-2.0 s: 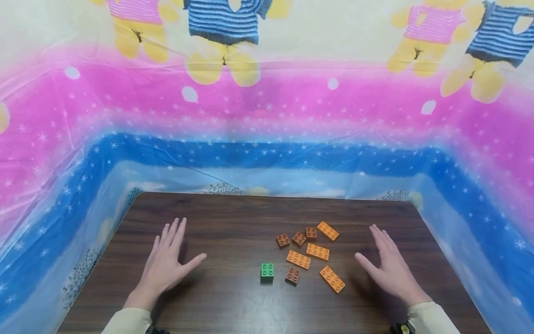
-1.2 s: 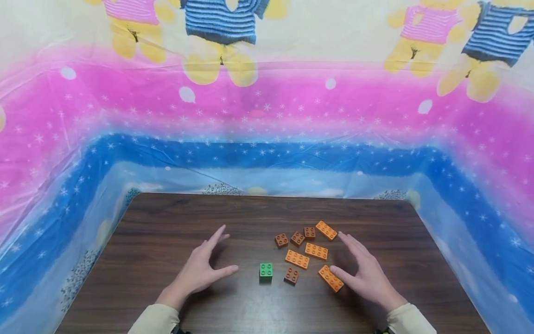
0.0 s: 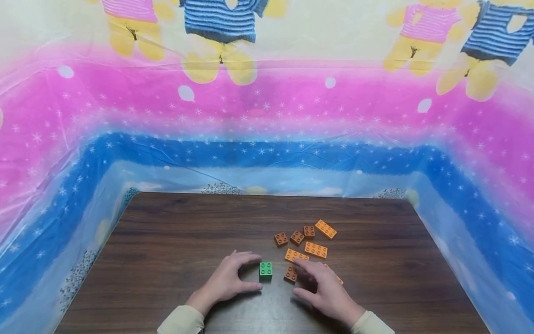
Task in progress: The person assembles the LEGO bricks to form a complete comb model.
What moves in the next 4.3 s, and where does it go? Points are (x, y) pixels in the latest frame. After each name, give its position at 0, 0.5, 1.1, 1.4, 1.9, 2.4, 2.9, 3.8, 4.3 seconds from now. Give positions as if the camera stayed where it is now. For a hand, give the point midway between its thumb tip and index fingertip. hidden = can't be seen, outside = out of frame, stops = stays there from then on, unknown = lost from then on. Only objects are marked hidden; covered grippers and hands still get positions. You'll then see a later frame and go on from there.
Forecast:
brown 2x2 brick: (290, 276) (290, 276) (290, 276) (291, 274) (291, 273) (291, 273) (290, 267) (279, 259) (270, 263)
right hand: (287, 269) (284, 272) (283, 270) (284, 270) (283, 268) (283, 268) (282, 262) (271, 255) (264, 258)

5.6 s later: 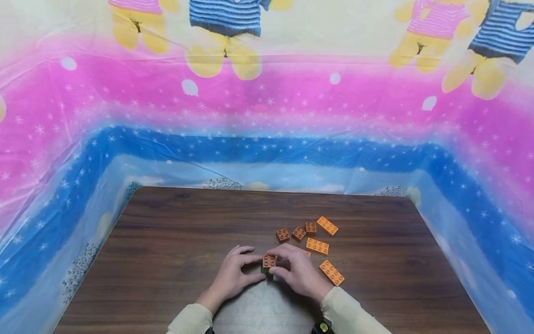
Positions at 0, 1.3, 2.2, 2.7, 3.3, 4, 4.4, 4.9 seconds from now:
right hand: (263, 256) (262, 256) (263, 256) (263, 256) (285, 244) (322, 245) (329, 255) (325, 262)

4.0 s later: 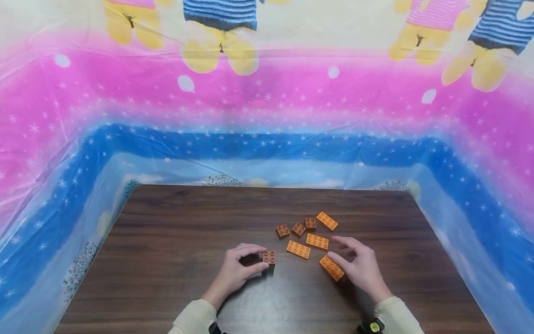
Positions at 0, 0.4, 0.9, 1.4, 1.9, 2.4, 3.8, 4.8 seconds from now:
orange 2x4 plate: (332, 268) (332, 268) (332, 268) (331, 269) (331, 269) (331, 269) (331, 263) (313, 255)
right hand: (322, 242) (328, 251) (324, 258) (321, 260) (319, 262) (320, 263) (319, 257) (304, 250)

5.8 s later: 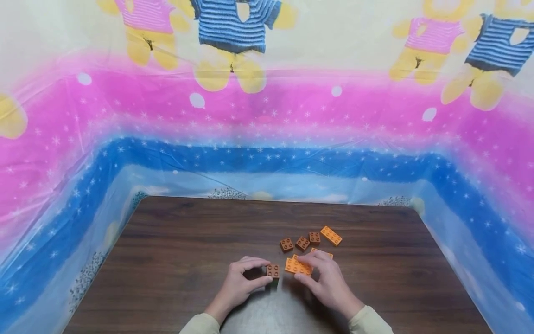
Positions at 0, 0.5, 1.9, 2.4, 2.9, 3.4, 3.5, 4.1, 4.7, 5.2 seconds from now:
orange 2x4 plate: (299, 267) (294, 268) (282, 269) stops
right hand: (288, 261) (284, 262) (273, 264) stops

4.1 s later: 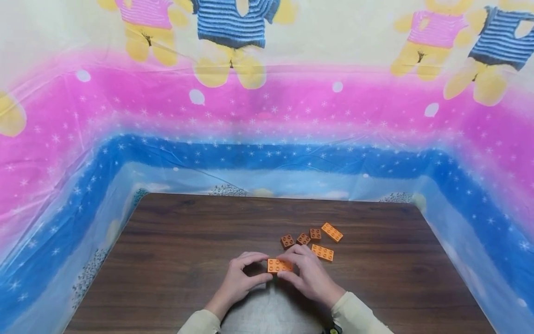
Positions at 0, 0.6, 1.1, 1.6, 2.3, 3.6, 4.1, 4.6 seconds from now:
right hand: (271, 261) (271, 261) (271, 262) (271, 261) (293, 248) (313, 231) (310, 229) (307, 230)

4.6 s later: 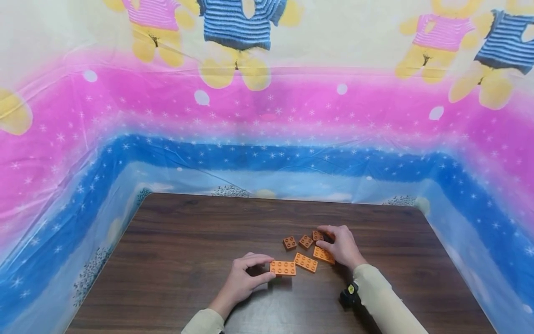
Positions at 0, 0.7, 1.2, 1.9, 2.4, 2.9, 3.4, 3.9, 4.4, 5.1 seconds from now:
brown 2x2 brick: (318, 236) (320, 238) (321, 238) (312, 246) (307, 251) (300, 253) (292, 258) (284, 261) (281, 263) (279, 264)
right hand: (310, 232) (312, 233) (311, 235) (303, 243) (299, 246) (292, 249) (284, 253) (275, 257) (271, 258) (270, 259)

